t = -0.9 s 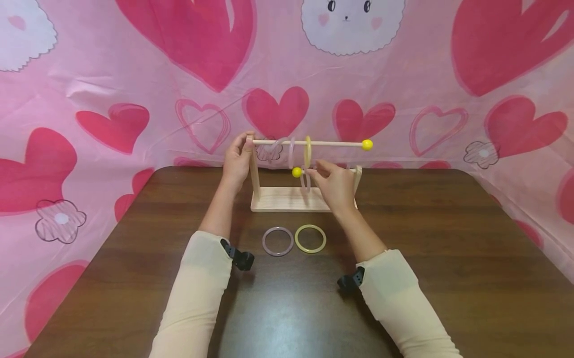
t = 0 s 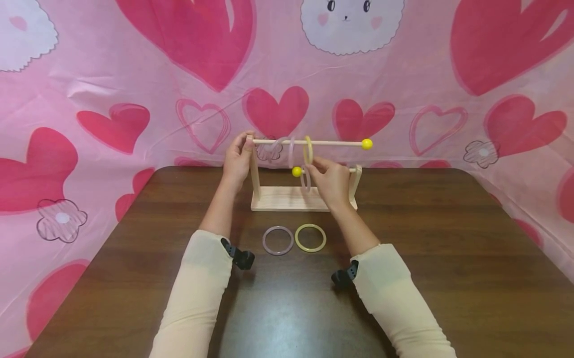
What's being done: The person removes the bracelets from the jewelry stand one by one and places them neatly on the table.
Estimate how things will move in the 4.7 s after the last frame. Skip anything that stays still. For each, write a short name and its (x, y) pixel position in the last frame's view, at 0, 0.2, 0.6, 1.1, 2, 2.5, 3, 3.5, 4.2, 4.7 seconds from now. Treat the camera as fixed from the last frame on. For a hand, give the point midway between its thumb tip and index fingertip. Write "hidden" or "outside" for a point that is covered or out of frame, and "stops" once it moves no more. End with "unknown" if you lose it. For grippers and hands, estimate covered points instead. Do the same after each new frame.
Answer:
yellow bangle bracelet: (309, 151) (308, 151) (309, 151) (311, 150) (323, 148) (329, 148) (333, 148) (339, 148) (346, 148) (350, 148)
right hand: (309, 160) (309, 159) (312, 159) (314, 158) (326, 157) (332, 157) (336, 158) (339, 158) (344, 157) (347, 157)

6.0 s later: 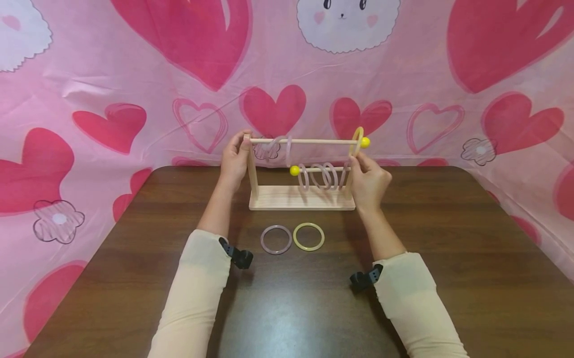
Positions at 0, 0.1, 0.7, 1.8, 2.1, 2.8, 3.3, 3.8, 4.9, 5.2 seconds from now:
yellow bangle bracelet: (357, 143) (358, 143) (363, 144) (380, 139) (386, 137) (363, 141) (349, 153) (349, 167) (344, 189) (344, 196)
right hand: (355, 152) (356, 152) (360, 153) (377, 149) (384, 145) (374, 148) (369, 153) (367, 162) (358, 182) (356, 189)

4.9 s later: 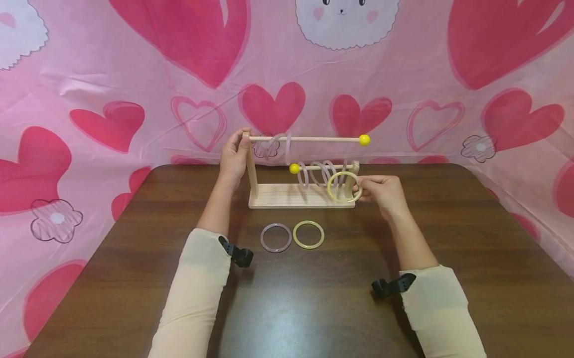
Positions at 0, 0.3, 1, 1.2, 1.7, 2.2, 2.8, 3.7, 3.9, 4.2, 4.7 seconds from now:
yellow bangle bracelet: (343, 187) (343, 194) (343, 205) (342, 209) (341, 220) (342, 230) stops
right hand: (358, 180) (356, 186) (356, 196) (355, 199) (351, 210) (351, 220) (353, 224) (354, 224) (354, 224) (354, 223) (343, 205)

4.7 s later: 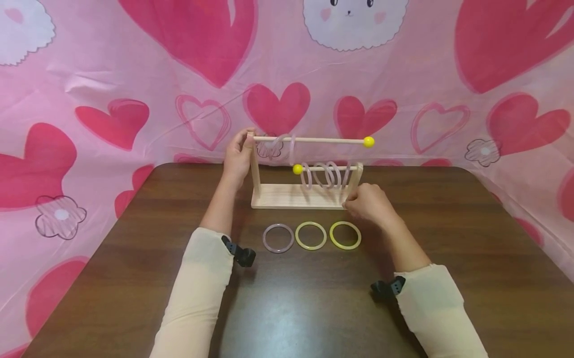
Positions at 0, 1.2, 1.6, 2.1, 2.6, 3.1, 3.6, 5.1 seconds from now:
pale pink bangle bracelet: (291, 149) (292, 148) (293, 148) (293, 147) (296, 146) (299, 145) (300, 143) (314, 142)
right hand: (347, 207) (287, 151) (288, 153) (288, 153) (293, 150) (296, 149) (297, 149) (311, 148)

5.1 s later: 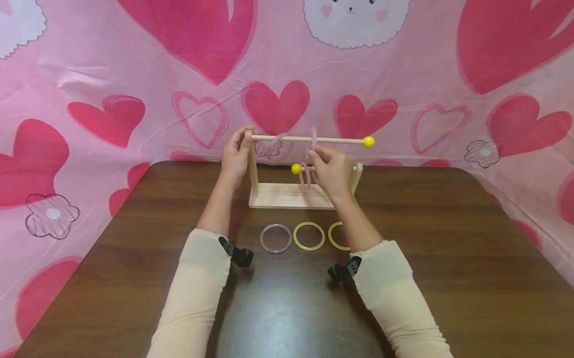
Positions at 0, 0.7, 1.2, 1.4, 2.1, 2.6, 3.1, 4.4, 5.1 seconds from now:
pale pink bangle bracelet: (314, 141) (319, 143) (326, 142) (329, 142) (340, 141) (347, 139) (353, 139) (367, 140) (380, 136)
right hand: (311, 147) (318, 149) (325, 148) (329, 147) (338, 146) (346, 145) (352, 145) (361, 149) (373, 145)

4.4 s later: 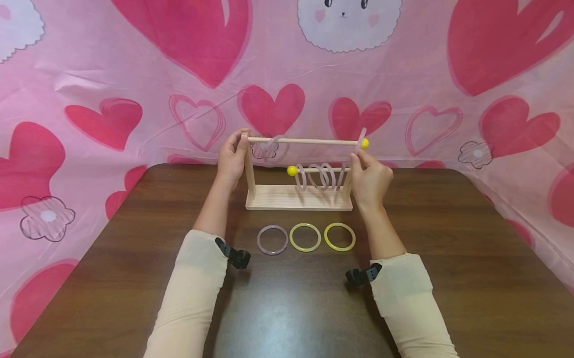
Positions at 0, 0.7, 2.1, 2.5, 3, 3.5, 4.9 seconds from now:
pale pink bangle bracelet: (361, 141) (373, 138) (379, 146) (374, 158) (370, 171) (364, 189) (365, 210)
right hand: (355, 150) (366, 146) (394, 151) (394, 156) (387, 165) (378, 183) (378, 203)

